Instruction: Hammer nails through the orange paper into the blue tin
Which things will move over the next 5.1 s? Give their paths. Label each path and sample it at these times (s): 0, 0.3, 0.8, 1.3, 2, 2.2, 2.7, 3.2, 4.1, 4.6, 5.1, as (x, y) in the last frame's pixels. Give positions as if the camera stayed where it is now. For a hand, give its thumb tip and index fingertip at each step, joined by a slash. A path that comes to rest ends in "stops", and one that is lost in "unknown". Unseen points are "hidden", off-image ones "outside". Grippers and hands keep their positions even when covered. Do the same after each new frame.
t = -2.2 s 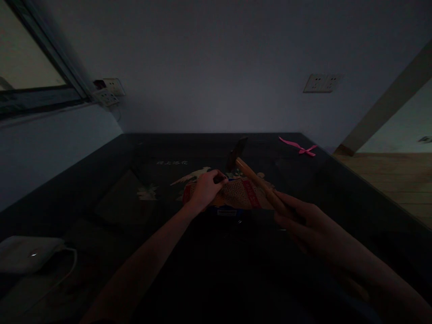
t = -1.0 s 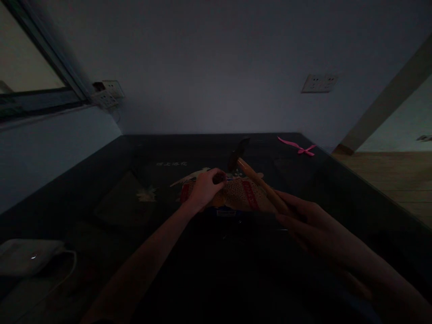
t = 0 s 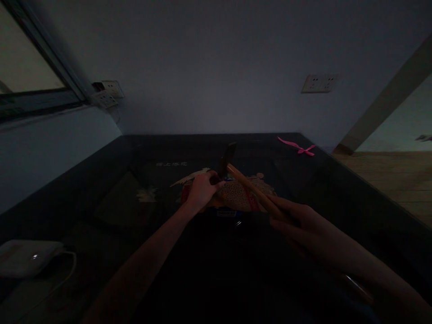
hammer with wooden handle: (257, 191) (254, 194) (258, 187) (254, 193) (256, 190) (254, 196) (256, 192) (255, 191) (274, 186) (280, 193) (277, 195)
right hand: (268, 220)/(254, 198) (266, 220)/(251, 198) (269, 220)/(256, 195) (265, 223)/(252, 199) (269, 224)/(256, 199) (266, 223)/(253, 201) (265, 223)/(253, 201) (265, 224)/(254, 200) (283, 220)/(275, 200) (289, 225)/(281, 209) (286, 229)/(279, 210)

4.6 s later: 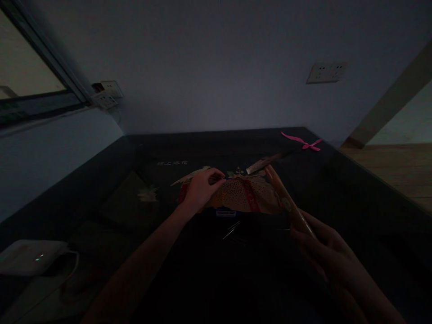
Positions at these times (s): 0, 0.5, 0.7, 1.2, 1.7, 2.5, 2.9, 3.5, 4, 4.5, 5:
hammer with wooden handle: (281, 193) (278, 194) (275, 196) (271, 202) (269, 203) stops
right hand: (291, 228)/(283, 209) (288, 232)/(280, 211) (286, 233)/(277, 213) (280, 236)/(270, 215) (279, 236)/(271, 216) stops

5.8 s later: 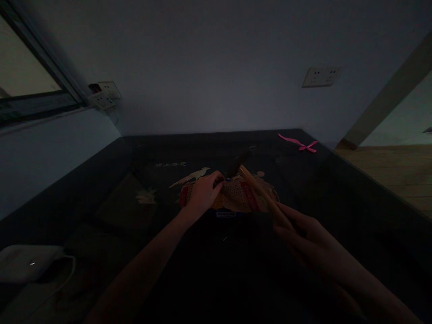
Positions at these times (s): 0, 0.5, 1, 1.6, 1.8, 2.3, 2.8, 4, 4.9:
hammer with wooden handle: (263, 193) (260, 193) (259, 192) (258, 197) (268, 189) (286, 192) (279, 193) stops
small metal nail: (226, 237) (226, 237) (226, 237) (226, 237) (226, 237) (226, 237) (226, 237) (226, 232) (228, 171)
left hand: (223, 183)/(224, 183) (222, 183)/(223, 182) (222, 183)/(223, 182) (222, 184)/(222, 182) (223, 183)/(224, 183) (224, 183)/(224, 181) (221, 179)/(221, 175) (221, 232)/(224, 232) (230, 175)/(228, 174)
right hand: (273, 225)/(262, 201) (268, 223)/(255, 200) (268, 223)/(254, 200) (269, 225)/(256, 202) (277, 223)/(267, 200) (291, 224)/(285, 207) (286, 229)/(280, 209) (288, 233)/(278, 211) (287, 232)/(277, 212)

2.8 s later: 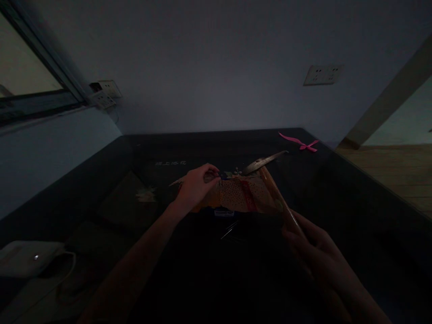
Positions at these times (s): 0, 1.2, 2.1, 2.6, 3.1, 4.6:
hammer with wooden handle: (277, 193) (277, 197) (275, 196) (275, 197) (272, 194) (258, 188)
small metal nail: (226, 234) (222, 230) (225, 169) (225, 177) (225, 179) hidden
left hand: (219, 178)/(219, 174) (219, 230)/(222, 231) (228, 173)/(226, 172) (225, 176)/(224, 175) (226, 178)/(225, 178) (224, 182)/(225, 176)
right hand: (283, 228)/(278, 208) (285, 232)/(276, 210) (283, 231)/(275, 211) (280, 229)/(274, 210) (281, 225)/(274, 206) (268, 221)/(255, 193)

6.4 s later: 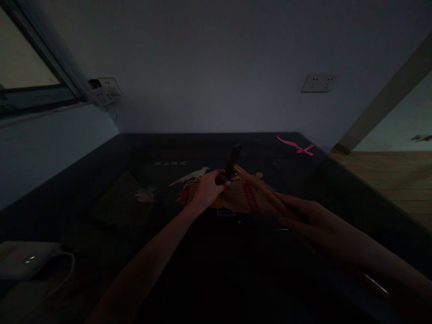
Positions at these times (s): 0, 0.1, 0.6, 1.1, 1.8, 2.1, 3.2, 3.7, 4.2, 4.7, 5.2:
hammer with wooden handle: (264, 189) (264, 191) (267, 187) (264, 191) (267, 188) (268, 188) (275, 199) stops
left hand: (228, 184)/(228, 177) (228, 184)/(228, 176) (227, 183)/(228, 176) (227, 183)/(228, 176) (228, 183)/(227, 175) (227, 183)/(228, 174) (229, 183)/(232, 174) (230, 183)/(233, 175) (230, 181)/(233, 173) (233, 242)/(235, 241) (227, 240)/(227, 242)
right hand: (275, 221)/(260, 198) (275, 222)/(260, 198) (277, 219)/(261, 195) (276, 221)/(261, 200) (276, 221)/(263, 195) (279, 222)/(266, 194) (283, 228)/(273, 209) (282, 230)/(273, 211) stops

